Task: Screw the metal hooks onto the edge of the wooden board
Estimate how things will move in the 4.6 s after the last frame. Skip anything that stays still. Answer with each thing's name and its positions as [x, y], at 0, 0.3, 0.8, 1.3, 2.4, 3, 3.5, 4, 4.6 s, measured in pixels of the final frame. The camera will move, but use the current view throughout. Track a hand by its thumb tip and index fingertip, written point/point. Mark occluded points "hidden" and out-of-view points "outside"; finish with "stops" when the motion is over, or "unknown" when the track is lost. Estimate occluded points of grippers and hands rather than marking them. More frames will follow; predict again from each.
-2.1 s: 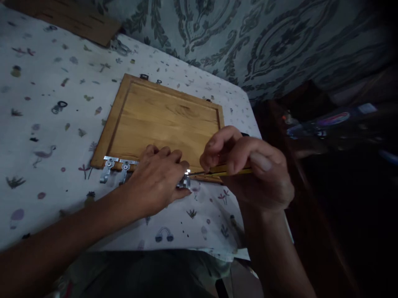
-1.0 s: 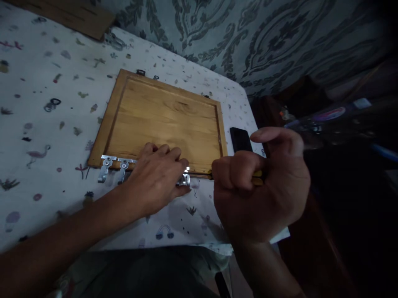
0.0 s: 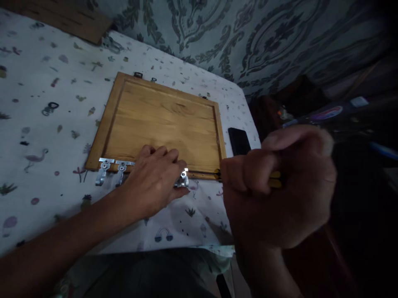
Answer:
yellow and black screwdriver: [230, 173] [233, 172] [230, 171] [247, 173] [292, 208] [277, 191] [248, 182] [253, 181] [236, 182]

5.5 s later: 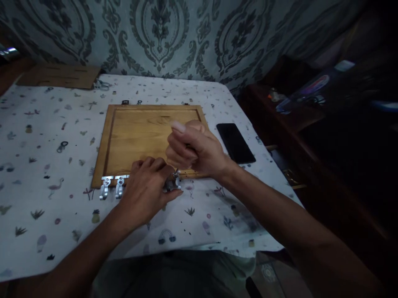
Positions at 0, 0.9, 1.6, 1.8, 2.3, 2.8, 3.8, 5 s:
yellow and black screwdriver: [185, 157] [190, 160] [187, 161] [189, 166] [190, 163] [189, 163] [192, 159] [193, 161]
right hand: [172, 114]/[199, 156] [191, 132]/[191, 164] [185, 113]/[203, 161] [188, 119]/[200, 168] [199, 108]/[201, 163] [202, 110]/[199, 164] [201, 108]/[201, 162] [193, 137]/[177, 147]

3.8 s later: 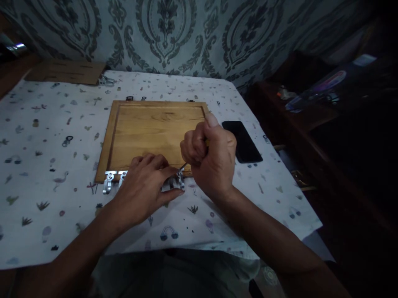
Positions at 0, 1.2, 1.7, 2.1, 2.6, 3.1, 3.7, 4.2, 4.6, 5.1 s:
yellow and black screwdriver: [197, 154] [199, 156] [199, 159] [193, 152] [192, 154] [188, 156] [200, 161] [199, 158] [192, 157] [178, 154]
right hand: [210, 99]/[207, 158] [200, 131]/[182, 141] [197, 134]/[216, 165] [199, 106]/[210, 161] [229, 94]/[212, 164] [214, 101]/[206, 166] [211, 118]/[226, 169] [211, 116]/[221, 166] [204, 115]/[211, 164] [171, 148]/[202, 172]

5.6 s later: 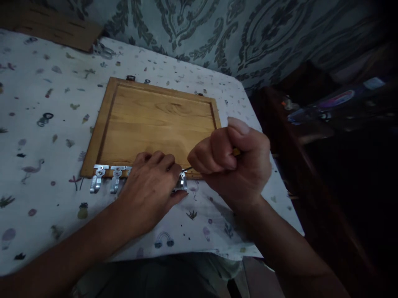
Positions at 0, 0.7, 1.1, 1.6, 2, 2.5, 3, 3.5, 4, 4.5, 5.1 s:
yellow and black screwdriver: [215, 159] [217, 163] [220, 163] [241, 172] [234, 175] [236, 174] [231, 174] [223, 173] [227, 173] [210, 170] [213, 180]
left hand: [184, 189]/[179, 173] [183, 189]/[176, 175] [184, 189]/[176, 176] [183, 189]/[178, 176] [183, 191]/[178, 174] [174, 191]/[171, 173] [178, 192]/[178, 176] [177, 191]/[177, 175] [183, 189]/[177, 177] stops
right hand: [227, 113]/[240, 165] [225, 118]/[237, 172] [259, 97]/[247, 169] [265, 129]/[285, 190] [259, 143]/[271, 194] [260, 139]/[261, 197] [254, 142]/[265, 191] [242, 141]/[252, 192] [278, 120]/[239, 189] [248, 153]/[213, 166] [242, 157]/[204, 170]

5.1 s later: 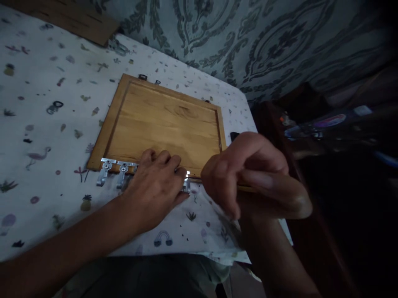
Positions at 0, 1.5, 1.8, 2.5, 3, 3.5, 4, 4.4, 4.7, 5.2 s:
yellow and black screwdriver: [238, 182] hidden [263, 179] [311, 197] [322, 204] [312, 202] [315, 200] [273, 188] [271, 187] [256, 181]

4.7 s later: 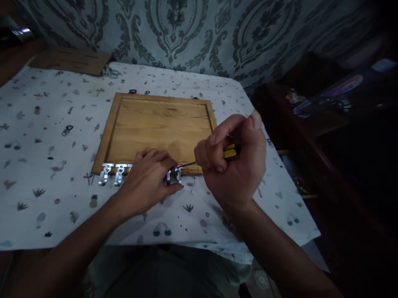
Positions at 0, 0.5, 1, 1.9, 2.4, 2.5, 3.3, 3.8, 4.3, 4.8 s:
yellow and black screwdriver: [213, 157] [196, 154] [193, 150] [193, 152] [198, 161] [197, 162] [196, 163] [181, 154] [185, 158] [191, 163]
right hand: [290, 91]/[218, 145] [194, 111]/[185, 151] [189, 109]/[171, 128] [209, 107]/[195, 125] [224, 110]/[206, 139] [220, 115]/[202, 141] [222, 124]/[202, 143] [186, 128]/[171, 131] [196, 117]/[173, 118] [214, 117]/[197, 124]

